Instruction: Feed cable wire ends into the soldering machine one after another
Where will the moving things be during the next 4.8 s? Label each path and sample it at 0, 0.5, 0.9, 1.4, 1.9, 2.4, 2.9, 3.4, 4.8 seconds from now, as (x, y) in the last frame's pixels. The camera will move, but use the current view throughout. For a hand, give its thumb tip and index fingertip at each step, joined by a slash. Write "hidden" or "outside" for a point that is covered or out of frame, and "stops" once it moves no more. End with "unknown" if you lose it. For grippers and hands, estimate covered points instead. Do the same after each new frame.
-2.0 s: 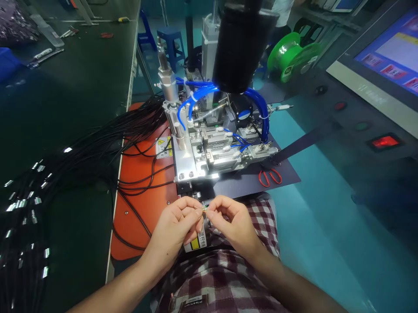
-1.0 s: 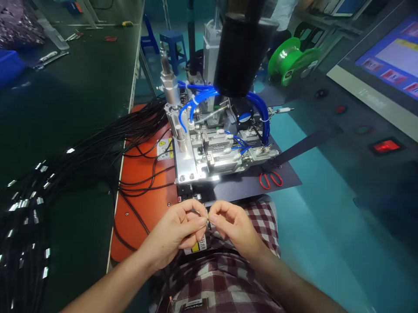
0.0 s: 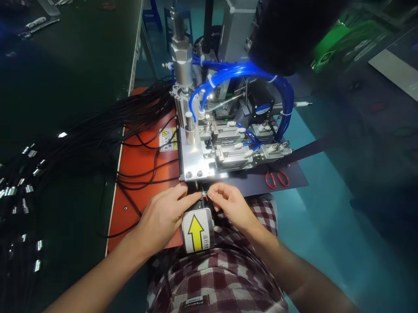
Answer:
left hand: (188, 201)/(202, 195) (188, 201)/(202, 195) (189, 201)/(202, 195) (191, 202)/(203, 193) (191, 202)/(203, 195) (192, 202)/(202, 194) (191, 202)/(203, 194) (192, 203)/(201, 197) (188, 203)/(195, 201)

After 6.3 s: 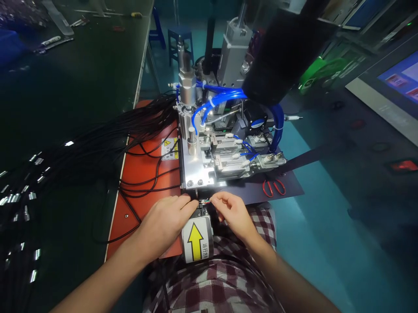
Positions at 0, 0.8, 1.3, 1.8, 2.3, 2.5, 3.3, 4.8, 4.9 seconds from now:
black cable with colored wire ends: (121, 237) (122, 237) (122, 237) (122, 237) (126, 240) (125, 241) (121, 244) (137, 201) (137, 201)
black cable with colored wire ends: (135, 213) (135, 213) (135, 213) (135, 213) (135, 213) (135, 213) (135, 213) (168, 250) (130, 230)
left hand: (188, 208)/(196, 206) (188, 208)/(197, 205) (188, 209)/(196, 206) (187, 208)/(196, 206) (183, 220)/(198, 206) (187, 215)/(200, 203) (168, 234)/(173, 209) (160, 260)/(180, 244) (183, 245)/(197, 231)
right hand: (210, 198)/(209, 203) (210, 202)/(207, 202) (214, 197)/(212, 203) (206, 196)/(209, 203) (206, 197)/(210, 204) (206, 196)/(209, 205) (205, 198)/(208, 206) (230, 200)/(230, 209) (229, 206)/(226, 211)

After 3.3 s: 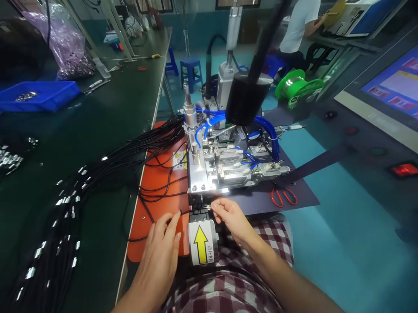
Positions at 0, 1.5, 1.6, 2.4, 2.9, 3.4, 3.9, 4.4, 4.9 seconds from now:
black cable with colored wire ends: (140, 239) (154, 204) stops
black cable with colored wire ends: (149, 214) (175, 245) (147, 225) (163, 218) (163, 217) (164, 217) (157, 218) stops
left hand: (178, 233)/(182, 211) (170, 251)/(187, 239) (188, 240)/(201, 229) (214, 222)/(222, 227) (215, 228)/(221, 237) (215, 233)/(215, 242) (213, 222)/(211, 226) (210, 218)/(207, 224) (209, 216)/(211, 217)
right hand: (210, 202)/(213, 210) (232, 204)/(233, 214) (230, 209)/(228, 215) (228, 214)/(224, 218) (216, 225)/(219, 230) (214, 225)/(225, 231) (220, 214)/(221, 221) (214, 215)/(216, 222) (209, 219)/(213, 228)

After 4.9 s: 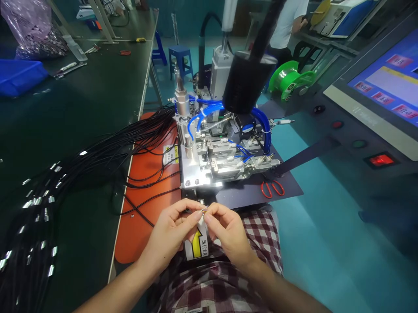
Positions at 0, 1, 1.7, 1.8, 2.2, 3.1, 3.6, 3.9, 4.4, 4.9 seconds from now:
left hand: (204, 212)/(205, 212) (208, 216)/(206, 222) (211, 224)/(208, 229) (211, 227)/(208, 232) (212, 227)/(208, 231) (207, 216)/(202, 224) (205, 215)/(202, 222) (204, 214)/(201, 222) (203, 213)/(200, 221) (205, 216)/(203, 223)
right hand: (204, 215)/(207, 223) (209, 215)/(214, 222) (211, 222)/(216, 226) (211, 223)/(216, 229) (209, 218)/(214, 225) (207, 215)/(210, 219) stops

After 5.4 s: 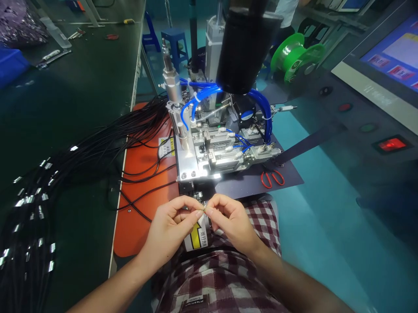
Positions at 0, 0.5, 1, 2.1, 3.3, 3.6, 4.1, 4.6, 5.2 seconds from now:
black cable with colored wire ends: (144, 216) (144, 202) stops
left hand: (203, 213)/(204, 214) (187, 202)/(198, 197) (188, 204)/(199, 195) (186, 205)/(199, 194) (185, 205)/(197, 196) stops
right hand: (205, 208)/(210, 216) (203, 192)/(207, 199) (203, 191)/(207, 198) (203, 192)/(206, 198) (204, 190)/(205, 196) (206, 191)/(206, 197) (207, 193)/(207, 199) (206, 191)/(206, 198) (202, 189)/(206, 197)

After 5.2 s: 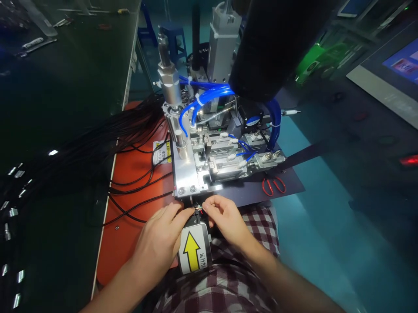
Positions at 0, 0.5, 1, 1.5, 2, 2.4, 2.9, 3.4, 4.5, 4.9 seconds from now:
left hand: (181, 221)/(194, 211) (182, 220)/(194, 210) (180, 225)/(192, 211) (182, 221)/(193, 210) (182, 221)/(193, 213) (180, 221)/(194, 212) (180, 220)/(194, 212) (182, 225)/(194, 212) (184, 223)/(196, 211) (170, 227)/(184, 214)
right hand: (202, 202)/(206, 211) (205, 203)/(207, 212) (206, 204)/(210, 212) (198, 206)/(198, 211) (202, 206)/(201, 210) (203, 203)/(206, 211) (204, 212)/(204, 219) (202, 203)/(204, 212) stops

